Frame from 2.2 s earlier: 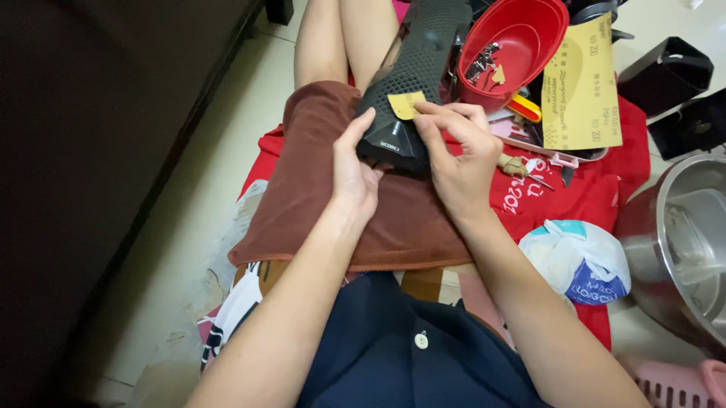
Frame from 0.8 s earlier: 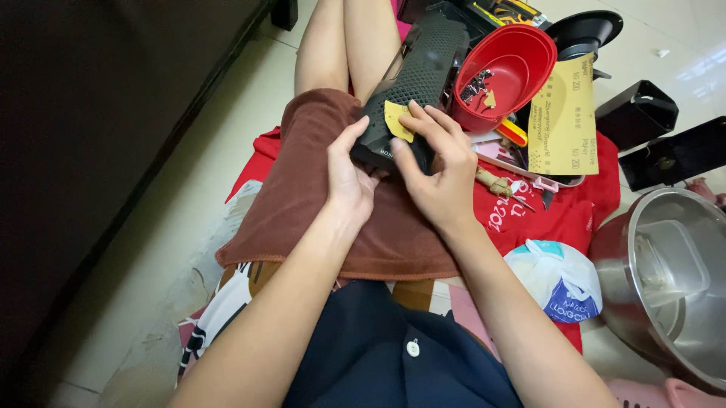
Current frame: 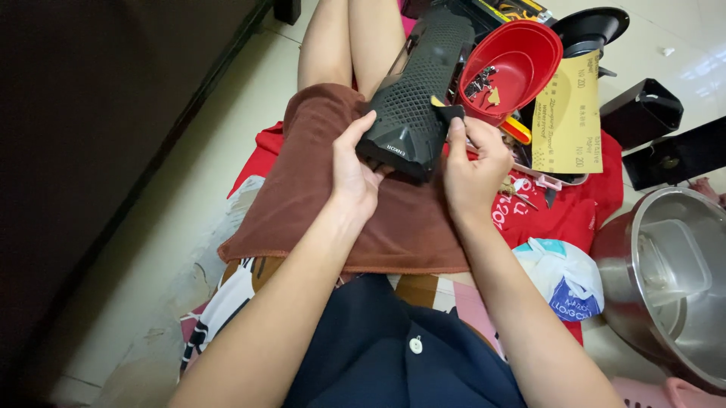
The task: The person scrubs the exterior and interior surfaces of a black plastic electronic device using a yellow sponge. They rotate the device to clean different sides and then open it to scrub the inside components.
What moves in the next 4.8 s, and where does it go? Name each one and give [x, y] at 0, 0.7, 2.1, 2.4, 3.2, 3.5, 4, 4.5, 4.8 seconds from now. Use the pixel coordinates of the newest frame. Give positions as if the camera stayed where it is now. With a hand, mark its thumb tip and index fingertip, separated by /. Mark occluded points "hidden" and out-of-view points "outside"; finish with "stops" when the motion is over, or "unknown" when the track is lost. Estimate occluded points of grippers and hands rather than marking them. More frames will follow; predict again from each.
black plastic speaker casing: [424, 82] [416, 79] [398, 38] [404, 46] [408, 60] [411, 62] [422, 57] [438, 62] [438, 58]
small yellow sandpaper piece: [447, 110] [440, 111] [427, 114] [430, 115] [432, 115] [433, 114] [441, 112] [437, 110] [422, 105]
left hand: [375, 105]/[382, 117] [419, 113]/[388, 116] [338, 94]/[354, 92] [344, 94]/[359, 93] [351, 95]/[365, 95] [351, 94]/[365, 96] [392, 115]/[377, 102] [412, 143]/[392, 104] [411, 145]/[386, 100]
right hand: [458, 122]/[448, 126] [449, 125]/[444, 119] [412, 104]/[417, 106] [416, 102]/[417, 98] [423, 104]/[425, 104] [423, 101]/[427, 105] [428, 102]/[438, 116] [425, 101]/[442, 94] [409, 108]/[463, 96]

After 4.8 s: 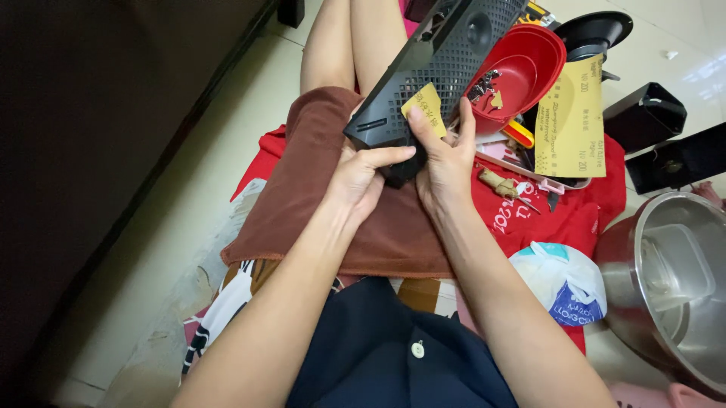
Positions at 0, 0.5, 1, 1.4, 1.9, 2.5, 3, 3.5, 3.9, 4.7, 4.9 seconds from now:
black plastic speaker casing: [442, 62] [444, 65] [438, 63] [440, 62] [435, 63] [448, 67] [443, 62] [501, 77] [502, 80] [522, 74] [526, 72]
small yellow sandpaper piece: [425, 109] [446, 108] [444, 114] [448, 114] [421, 109] [453, 115] [423, 110] [494, 81] [504, 85] [552, 80] [556, 79]
left hand: [415, 149]/[390, 104] [417, 143]/[392, 103] [413, 141]/[390, 103] [416, 140]/[390, 103] [413, 133]/[390, 103] [420, 140]/[389, 99] [418, 134]/[388, 98] [431, 160]/[422, 114] [423, 156]/[408, 116] [431, 155]/[417, 106] [434, 161]/[417, 107]
right hand: [412, 112]/[466, 100] [437, 96]/[455, 93] [438, 99]/[446, 92] [443, 99]/[446, 95] [412, 112]/[445, 104] [444, 93]/[432, 98] [409, 109]/[433, 105] [487, 74]/[460, 76] [495, 68]/[476, 77] [549, 69]/[507, 70] [551, 60]/[504, 72]

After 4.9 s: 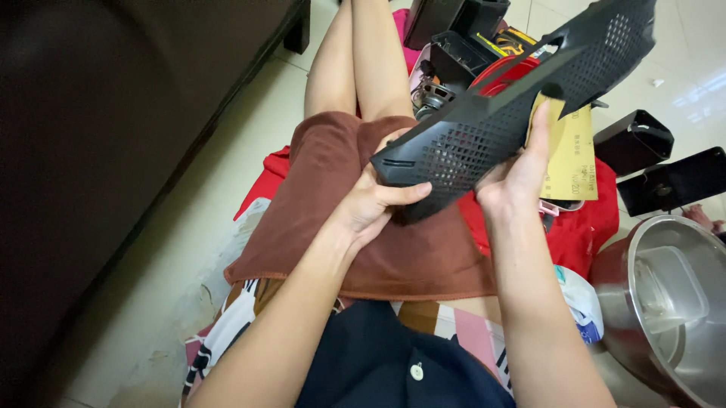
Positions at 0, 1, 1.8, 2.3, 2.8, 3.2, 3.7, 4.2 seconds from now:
black plastic speaker casing: [520, 107] [362, 71] [309, 94] [295, 90] [367, 81] [380, 100] [388, 102] [420, 83]
small yellow sandpaper piece: [548, 112] [393, 106] hidden hidden [478, 75] [382, 118] [384, 126] [395, 139]
left hand: [434, 187]/[419, 135] [341, 198]/[317, 161] [300, 220]/[311, 170] [294, 223]/[303, 170] [360, 175]/[378, 158] [381, 215]/[388, 165] [343, 174]/[331, 169] [372, 139]/[344, 137]
right hand: [543, 96]/[499, 104] [424, 149]/[437, 132] [360, 97]/[369, 79] [353, 94]/[360, 85] [482, 74]/[491, 75] [372, 116]/[377, 104] [380, 120]/[385, 115] [383, 133]/[393, 127]

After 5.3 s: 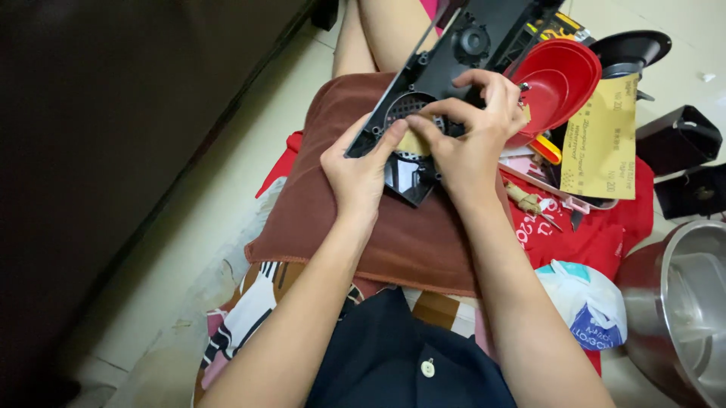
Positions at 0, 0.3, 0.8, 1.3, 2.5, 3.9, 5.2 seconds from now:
black plastic speaker casing: [463, 62] [457, 64] [458, 74] [451, 74] [451, 76] stops
right hand: [406, 112]/[422, 112] [409, 112]/[417, 112] [421, 110]/[430, 111] [408, 117]/[413, 115] [416, 122]/[425, 118] [421, 127]/[427, 125] [422, 121]/[430, 120]

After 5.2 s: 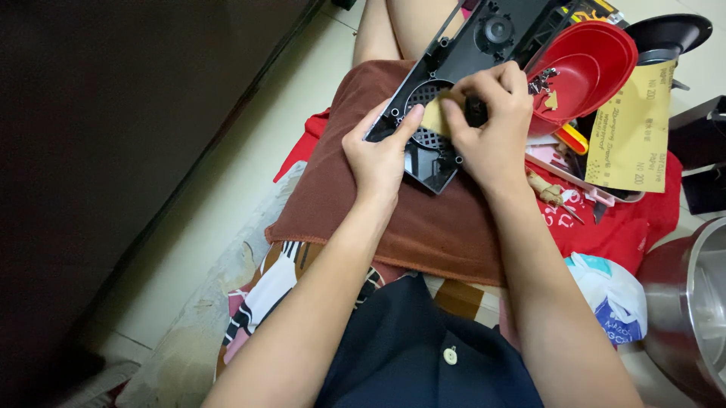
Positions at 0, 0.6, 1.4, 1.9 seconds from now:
black plastic speaker casing: [482, 53] [477, 60] [479, 67] [477, 69]
left hand: [419, 109]/[405, 99] [423, 95]/[416, 94] [417, 88]/[416, 85] [422, 91]/[421, 88]
right hand: [447, 98]/[456, 96] [442, 106]/[448, 104] [444, 107]/[461, 110] [447, 103]/[460, 107]

